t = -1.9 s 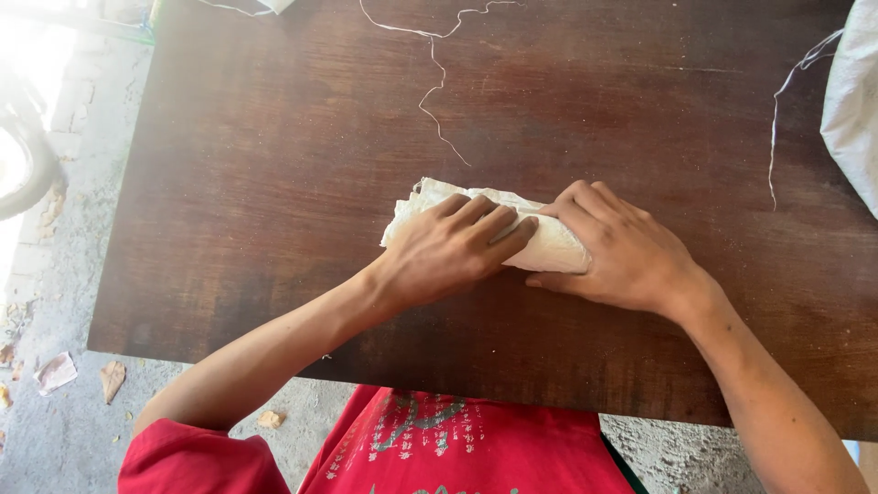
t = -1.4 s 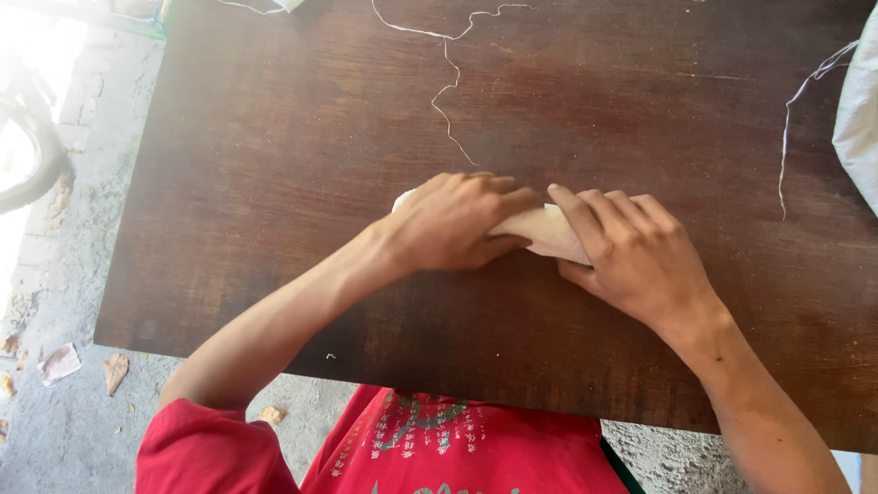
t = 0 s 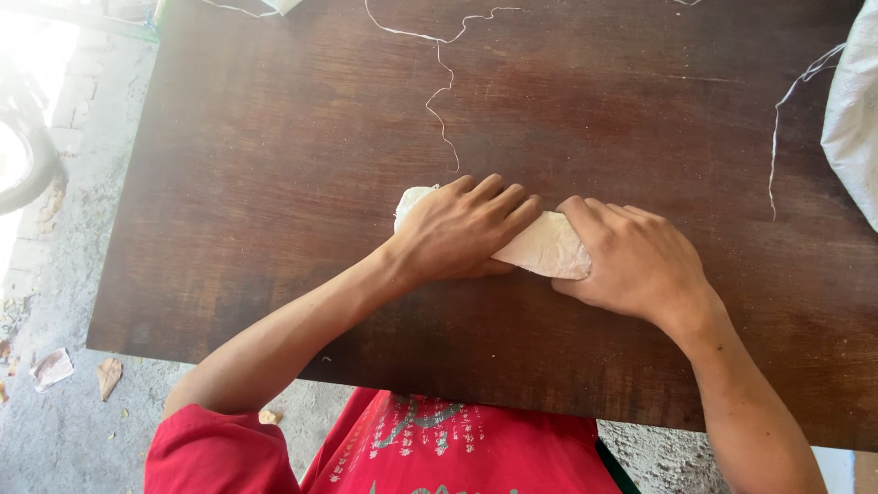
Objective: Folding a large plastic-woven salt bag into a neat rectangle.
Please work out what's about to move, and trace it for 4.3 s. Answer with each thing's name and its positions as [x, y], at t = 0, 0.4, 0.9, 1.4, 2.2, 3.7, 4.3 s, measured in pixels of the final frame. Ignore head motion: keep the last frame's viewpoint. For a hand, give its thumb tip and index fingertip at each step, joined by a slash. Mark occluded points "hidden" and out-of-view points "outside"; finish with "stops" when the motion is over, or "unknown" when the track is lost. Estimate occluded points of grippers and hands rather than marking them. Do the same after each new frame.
white woven salt bag: [538, 242] [537, 241] [543, 225] [548, 237] [535, 163] [552, 132] [554, 108]
left hand: [508, 272]/[531, 198] [506, 273]/[525, 203] [511, 213]/[522, 187] [523, 212]/[533, 201] [484, 209]/[515, 166] [499, 244]/[525, 206] [507, 234]/[520, 205]
right hand: [554, 287]/[570, 216] [558, 287]/[571, 216] [551, 261]/[571, 188] [589, 285]/[600, 223] [568, 253]/[590, 195] [564, 270]/[579, 230] [564, 259]/[572, 206]

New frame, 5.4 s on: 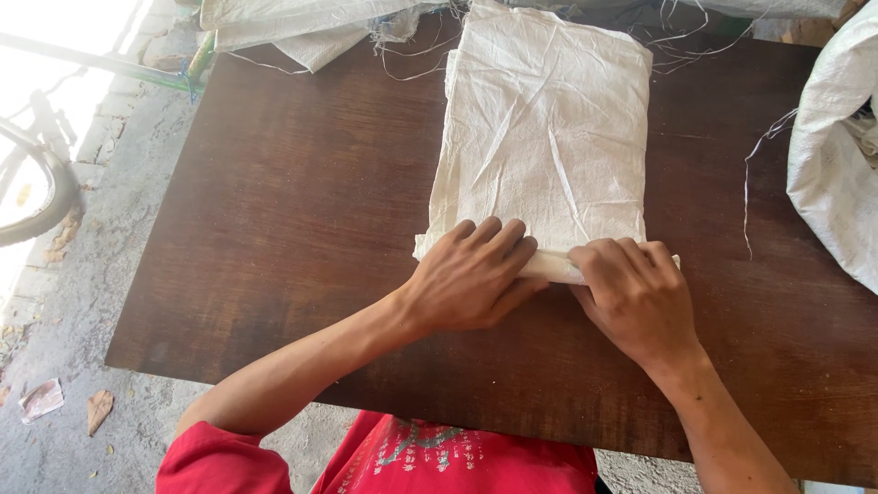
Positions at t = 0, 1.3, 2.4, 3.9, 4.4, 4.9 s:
white woven salt bag: [546, 148] [535, 195] [544, 215] [554, 216] [548, 219] [545, 212]
left hand: [540, 288]/[523, 249] [451, 367]/[476, 341] [478, 374]/[453, 357] [476, 357]/[476, 341] [466, 382]/[496, 372] [467, 381]/[496, 361]
right hand: [568, 280]/[580, 254] [611, 383]/[593, 353] [593, 387]/[621, 384] [611, 364]/[629, 356] [612, 388]/[577, 387] [585, 400]/[573, 367]

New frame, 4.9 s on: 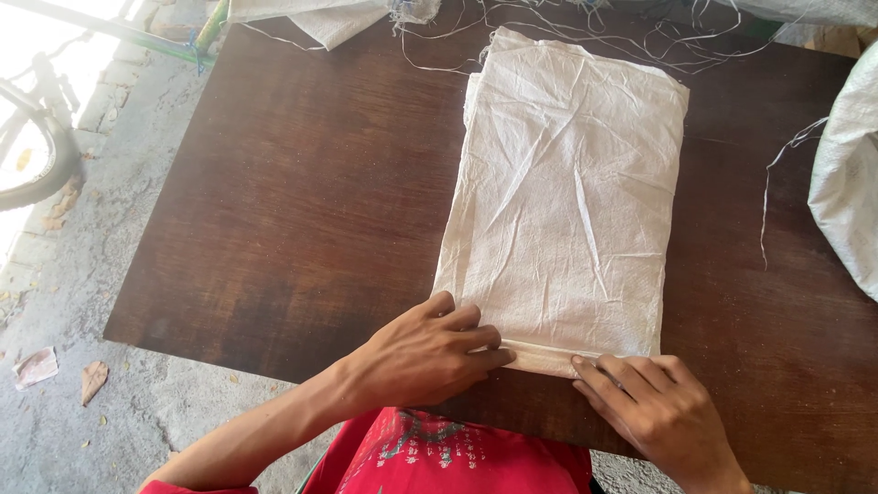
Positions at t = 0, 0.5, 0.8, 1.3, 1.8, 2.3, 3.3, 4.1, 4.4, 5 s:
white woven salt bag: [564, 206] [566, 205] [572, 209] [582, 226] [582, 224] [575, 219] [565, 226] [557, 236] stops
left hand: [477, 373]/[507, 354] [454, 361]/[491, 342] [443, 350]/[483, 331] [446, 346]/[471, 334] [452, 365]/[479, 333] [443, 347]/[477, 324] [452, 354]/[482, 334] [473, 349]/[472, 337] [475, 354]/[466, 343] [467, 373]/[496, 347]
right hand: [592, 397]/[582, 364] [604, 393]/[585, 359] [604, 388]/[594, 364] [604, 397]/[605, 382] [612, 415]/[615, 384] [607, 398]/[615, 371] [612, 391]/[628, 370] [603, 393]/[618, 374] [604, 397]/[618, 380] [602, 405]/[609, 378]

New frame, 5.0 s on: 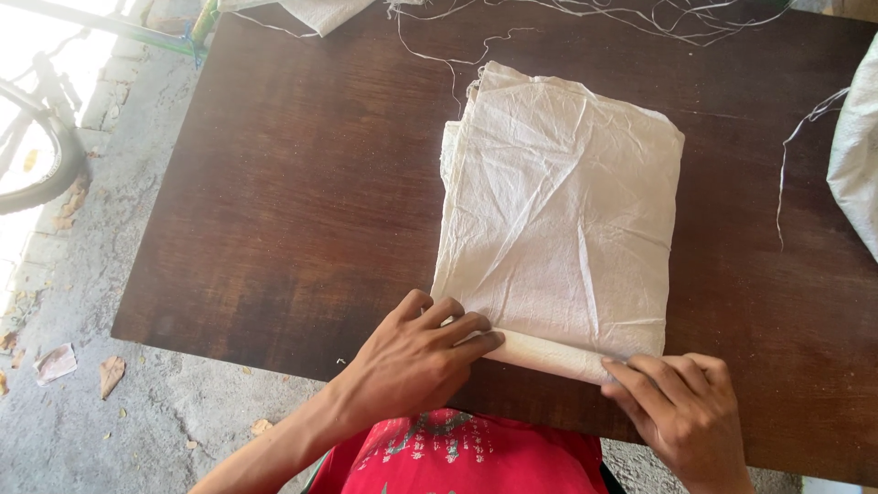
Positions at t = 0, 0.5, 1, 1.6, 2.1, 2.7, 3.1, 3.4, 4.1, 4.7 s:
white woven salt bag: [557, 229] [559, 238] [554, 245] [558, 242] [548, 248] [543, 246] [544, 244] [542, 248] [542, 245] [534, 252]
left hand: [468, 366]/[497, 339] [483, 362]/[494, 338] [480, 352]/[478, 334] [482, 366]/[500, 342] [484, 364]/[494, 339] [494, 364]/[525, 332] [505, 355]/[523, 328] [497, 347]/[510, 317] [508, 354]/[505, 323] [509, 346]/[509, 322]
right hand: [607, 393]/[614, 366] [602, 389]/[612, 364] [606, 381]/[618, 362] [597, 376]/[613, 357] [580, 382]/[599, 358] [577, 354]/[588, 336] [566, 372]/[586, 339] [555, 372]/[572, 338] [553, 361]/[552, 329] [544, 354]/[552, 327]

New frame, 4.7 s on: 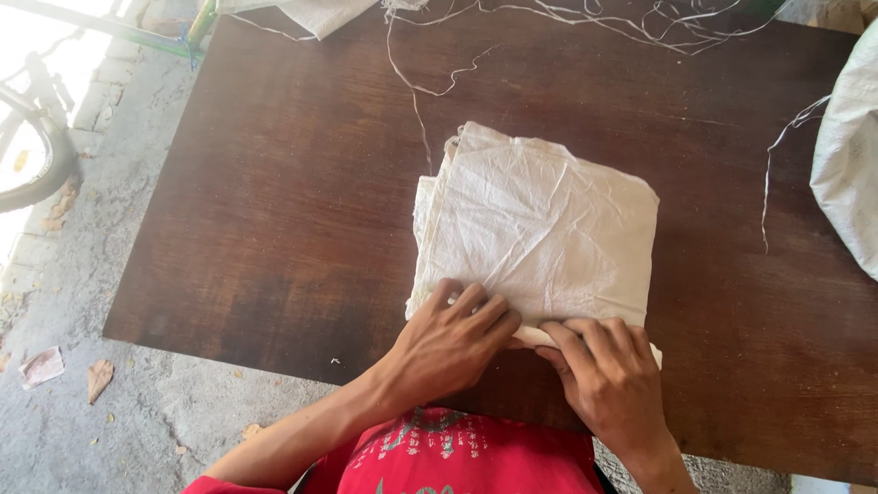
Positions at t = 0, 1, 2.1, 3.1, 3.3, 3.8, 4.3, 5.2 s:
white woven salt bag: [532, 251] [529, 264] [529, 255] [528, 253] [523, 271] [521, 278] [524, 275] [520, 290]
left hand: [507, 344]/[508, 320] [492, 360]/[506, 328] [494, 334]/[500, 301] [477, 325]/[491, 289] [487, 332]/[492, 296] [486, 346]/[487, 322] [493, 334]/[501, 299] [490, 341]/[489, 316]
right hand: [542, 352]/[550, 325] [536, 370]/[545, 332] [546, 354]/[555, 322] [550, 342]/[552, 309] [546, 340]/[553, 316] [529, 365]/[555, 324] [531, 343]/[552, 310] [536, 350]/[547, 318]

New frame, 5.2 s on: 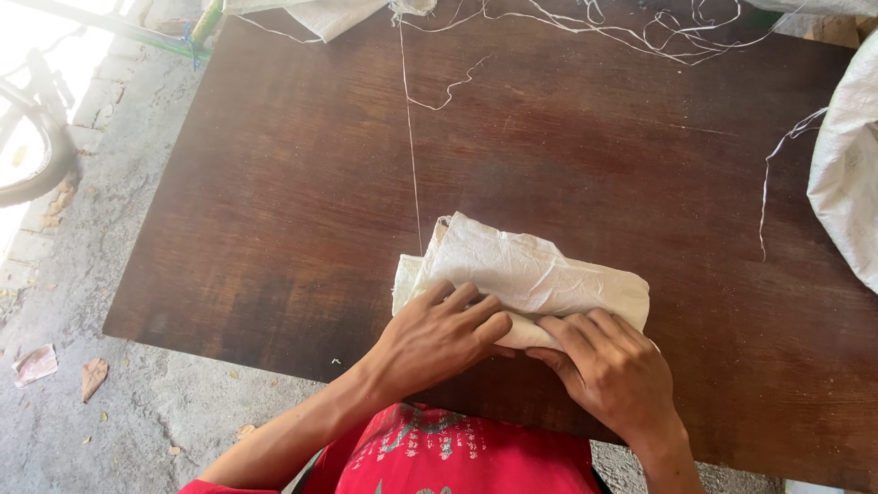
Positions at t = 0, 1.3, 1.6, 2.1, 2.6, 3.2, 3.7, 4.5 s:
white woven salt bag: [521, 294] [521, 299] [517, 305] [522, 306] [523, 303] [525, 306] [528, 311] [530, 323]
left hand: [491, 344]/[490, 320] [493, 336]/[497, 312] [508, 351]/[488, 319] [499, 350]/[498, 306] [488, 326]/[496, 302] [492, 332]/[508, 301] [498, 339]/[506, 294] [498, 319]/[504, 298]
right hand: [536, 354]/[547, 322] [526, 356]/[546, 315] [525, 356]/[539, 316] [530, 339]/[544, 313] [527, 358]/[548, 310] [545, 342]/[544, 307] [528, 365]/[542, 304] [546, 370]/[543, 293]

